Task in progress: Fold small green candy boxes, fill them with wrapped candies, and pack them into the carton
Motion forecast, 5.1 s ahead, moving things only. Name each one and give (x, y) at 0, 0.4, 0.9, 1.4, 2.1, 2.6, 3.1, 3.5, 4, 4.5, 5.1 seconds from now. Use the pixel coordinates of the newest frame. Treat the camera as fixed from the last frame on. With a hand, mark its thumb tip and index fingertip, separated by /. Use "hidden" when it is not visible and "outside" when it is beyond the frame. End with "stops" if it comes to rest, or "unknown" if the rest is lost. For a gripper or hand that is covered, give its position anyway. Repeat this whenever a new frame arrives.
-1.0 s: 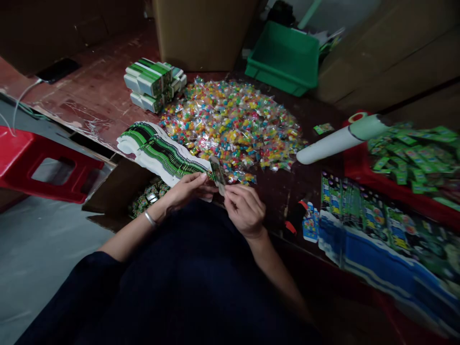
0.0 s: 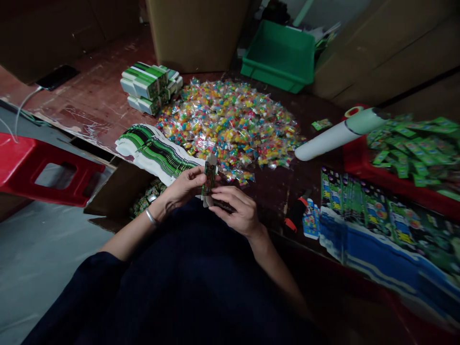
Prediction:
small green candy box: (210, 179) (236, 167) (217, 187) (219, 186) (217, 196) (217, 194) (212, 200) (211, 175) (229, 187) (225, 184) (222, 194)
left hand: (208, 177)/(213, 175) (217, 175)/(211, 162) (216, 192)/(221, 179) (221, 188)/(220, 188) (223, 196)/(214, 181) (217, 196)/(217, 175) (216, 196)/(208, 185) (210, 190)/(209, 172) (225, 194)/(222, 192) (226, 195)/(218, 189) (226, 197)/(216, 182)
right hand: (212, 205)/(211, 200) (243, 189)/(243, 191) (214, 203)/(222, 173) (227, 189)/(234, 185) (227, 182)/(232, 182) (221, 178)/(225, 181) (236, 182)/(233, 178) (250, 178)/(243, 169) (250, 166)/(262, 167) (228, 172)/(231, 177) (227, 181)/(228, 180)

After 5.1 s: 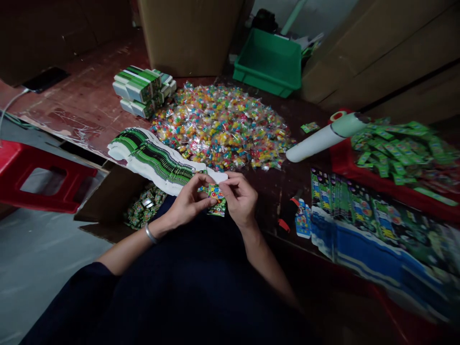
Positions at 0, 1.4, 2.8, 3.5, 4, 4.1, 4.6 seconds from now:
small green candy box: hidden (204, 181) (202, 197) (207, 205) (214, 190) (216, 184) (215, 192)
left hand: (220, 200)/(210, 185) (184, 185)/(182, 182) (209, 198)/(207, 196) (212, 200)/(224, 195) (217, 193)/(217, 196) (215, 186)/(213, 188) (214, 192)/(210, 173)
right hand: (221, 184)/(222, 184) (200, 188)/(201, 167) (220, 181)/(217, 183) (214, 205)/(215, 186) (218, 199)/(225, 186) (216, 195)/(218, 195) (218, 189)/(222, 173)

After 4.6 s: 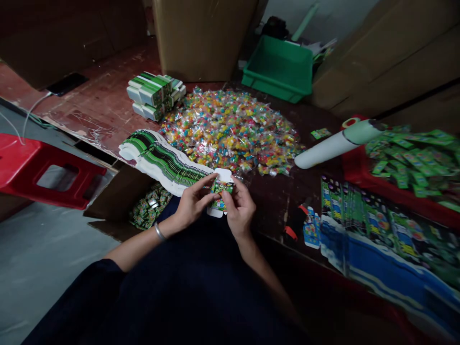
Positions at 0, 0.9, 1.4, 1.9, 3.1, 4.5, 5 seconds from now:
small green candy box: (221, 195) (218, 204) (216, 209) (207, 182) (224, 192) (217, 202) (198, 207)
left hand: (220, 195)/(216, 176) (219, 199)/(213, 186) (221, 201)/(222, 194) (205, 190)/(202, 174) (222, 200)/(217, 176) (215, 205)/(221, 183) (197, 206)/(204, 196)
right hand: (224, 192)/(228, 177) (221, 187)/(226, 189) (225, 196)/(224, 196) (239, 187)/(245, 186) (233, 189)/(231, 179) (221, 184)/(225, 191) (219, 197)/(214, 196)

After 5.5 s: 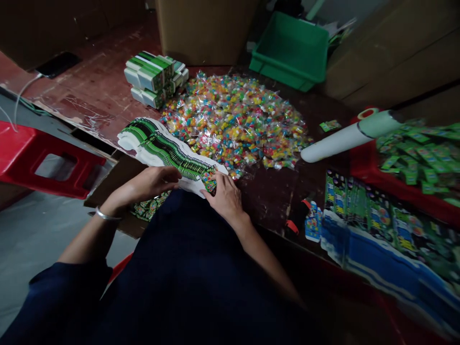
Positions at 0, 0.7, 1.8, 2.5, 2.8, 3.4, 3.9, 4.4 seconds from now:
small green candy box: (211, 181) (217, 183) (224, 181) (221, 191) (220, 194) (218, 196) (217, 198) (208, 171)
left hand: (180, 186)/(180, 182) (216, 167)/(218, 178) (228, 185)/(223, 175) (225, 196)/(223, 176) (225, 196)/(218, 178) (221, 196)/(220, 172) (219, 192)/(218, 182) (205, 179)/(201, 165)
right hand: (203, 189)/(209, 178) (219, 202)/(212, 200) (229, 182)/(229, 195) (231, 183)/(228, 177) (231, 180)/(232, 179) (225, 177)/(229, 181) (233, 179)/(230, 181) (234, 173)/(242, 174)

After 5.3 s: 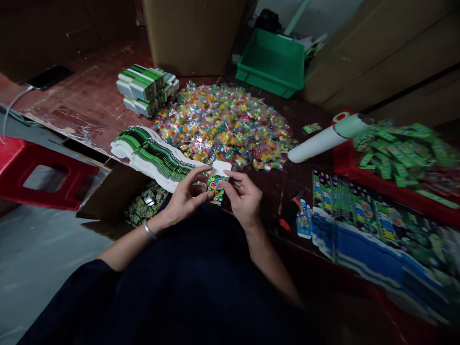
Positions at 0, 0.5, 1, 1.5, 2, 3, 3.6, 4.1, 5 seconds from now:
small green candy box: (217, 186) (213, 194) (212, 195) hidden hidden hidden hidden hidden hidden
small green candy box: hidden hidden hidden (205, 186) (206, 188) (207, 197) (214, 189) (213, 203) (214, 198)
left hand: (215, 194)/(211, 171) (215, 195)/(205, 177) (211, 197)/(211, 175) (162, 190)/(169, 181) (184, 191)/(184, 188) (212, 206)/(220, 195) (215, 190)/(208, 179) (217, 204)/(213, 188) (215, 199)/(218, 178)
right hand: (223, 181)/(223, 172) (219, 182)/(222, 180) (218, 177)/(221, 183) (203, 197)/(206, 183) (203, 197)/(204, 188) (209, 207)/(213, 188) (216, 191)/(217, 197) (221, 188)/(222, 188) (221, 182)/(224, 189)

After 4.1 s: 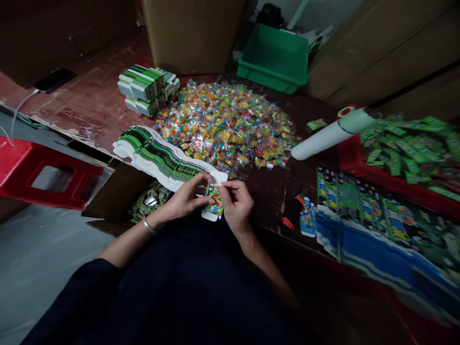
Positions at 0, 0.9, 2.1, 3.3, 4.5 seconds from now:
small green candy box: (213, 200) (215, 196) (208, 186) (216, 193) (210, 196)
left hand: (218, 201)/(214, 185) (215, 196)/(218, 175) (208, 196)/(204, 185) (217, 198)/(214, 182) (210, 199)/(215, 177)
right hand: (221, 186)/(223, 186) (221, 180)/(224, 186) (239, 164)/(243, 170) (222, 181)/(222, 180) (216, 182)/(220, 186)

